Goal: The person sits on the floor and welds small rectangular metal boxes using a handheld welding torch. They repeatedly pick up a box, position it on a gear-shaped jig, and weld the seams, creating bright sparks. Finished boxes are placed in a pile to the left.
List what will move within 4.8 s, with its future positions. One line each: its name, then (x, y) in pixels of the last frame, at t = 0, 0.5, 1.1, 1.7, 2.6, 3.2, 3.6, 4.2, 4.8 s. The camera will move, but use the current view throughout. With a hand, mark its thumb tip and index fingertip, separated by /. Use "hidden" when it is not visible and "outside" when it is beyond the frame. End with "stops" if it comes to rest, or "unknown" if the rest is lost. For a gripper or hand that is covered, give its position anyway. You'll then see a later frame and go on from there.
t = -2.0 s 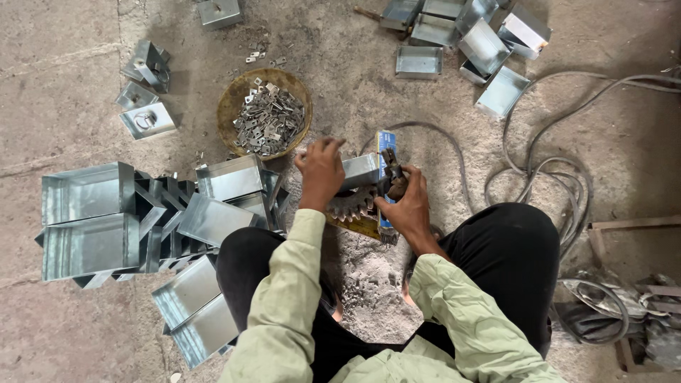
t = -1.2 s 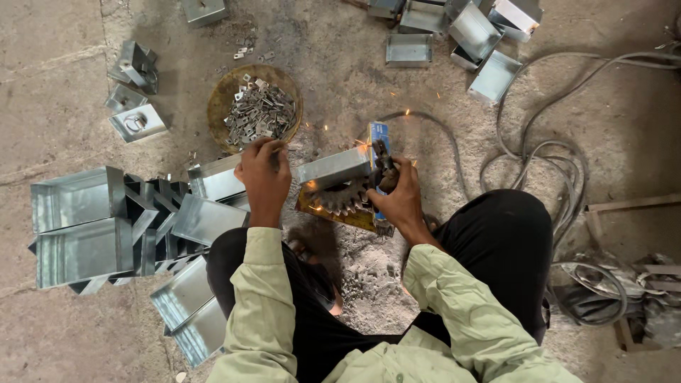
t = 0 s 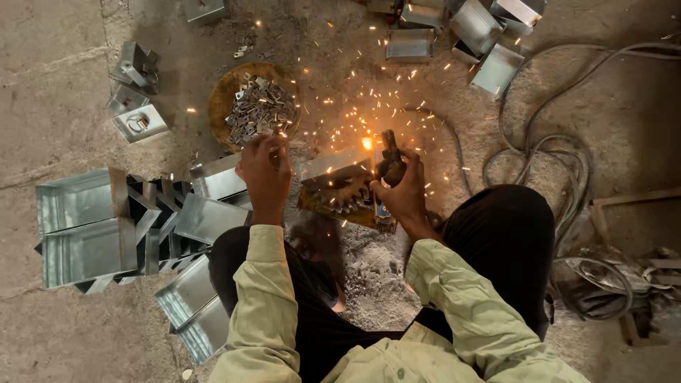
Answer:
rectangular metal box: (335, 164) (347, 161) (317, 151) (315, 150) (323, 150) stops
welding torch with blue shield: (388, 168) (387, 166) (381, 166) (373, 167) (376, 166) (377, 165) (374, 169) (376, 170) (381, 165)
left hand: (284, 148)/(279, 138) (344, 171)/(332, 149) (318, 151)/(319, 153) (319, 150)/(327, 153) (323, 150)/(328, 155) (322, 150)/(329, 155) (322, 151)/(328, 158) (322, 150)/(326, 157) (319, 151)/(324, 153)
right hand: (374, 182)/(400, 151) (374, 183)/(403, 152) (369, 187)/(392, 154) (362, 193)/(378, 155) (363, 190)/(378, 152) (365, 195)/(382, 159) (364, 192)/(384, 157) (365, 195)/(382, 157) (371, 185)/(391, 149)

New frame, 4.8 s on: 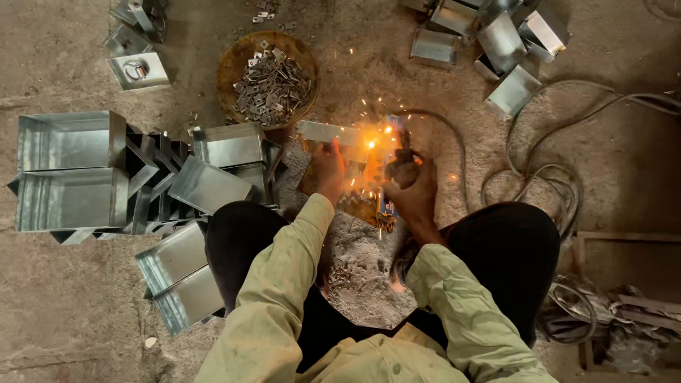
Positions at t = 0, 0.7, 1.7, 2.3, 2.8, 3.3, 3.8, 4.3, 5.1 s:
rectangular metal box: (333, 136) (374, 12) (459, 22) stops
rectangular metal box: (211, 187) (211, 187) (232, 187) (353, 139) (359, 155) (362, 151) (357, 153) stops
left hand: (333, 139)/(337, 143) (377, 139)/(376, 104) (229, 206)/(232, 204) (358, 156)/(349, 129) (360, 166)/(367, 138) (358, 130)/(354, 98) (313, 107)/(307, 87) (312, 107)/(307, 87) (302, 100)/(291, 81)
right hand: (385, 183)/(412, 151) (397, 181)/(429, 158) (399, 183)/(429, 160) (396, 182)/(432, 157) (391, 182)/(423, 153) (386, 184)/(417, 151) (387, 183)/(417, 154) (384, 185)/(412, 155) (395, 176)/(432, 153)

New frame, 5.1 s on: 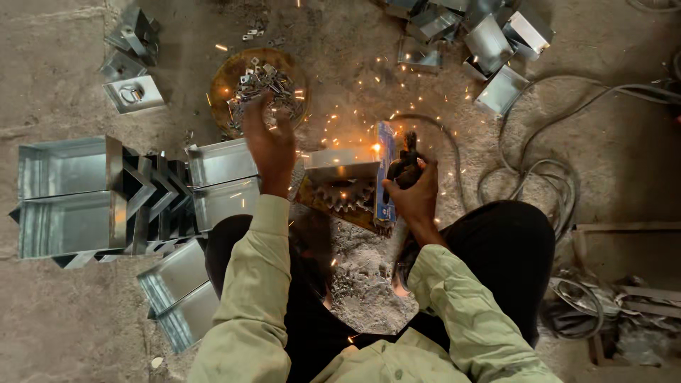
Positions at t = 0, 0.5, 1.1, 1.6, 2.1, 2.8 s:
rectangular metal box: (340, 163) (352, 143) (341, 142) stops
left hand: (284, 113)/(272, 96) (346, 156)/(339, 138) (341, 144)/(337, 143) (339, 145)/(339, 149) (314, 146)/(321, 150) (308, 147)/(314, 149)
right hand: (384, 181)/(419, 156) (383, 185)/(415, 156) (377, 192)/(404, 160) (376, 196)/(401, 163) (374, 196)/(398, 163) (379, 191)/(390, 175)

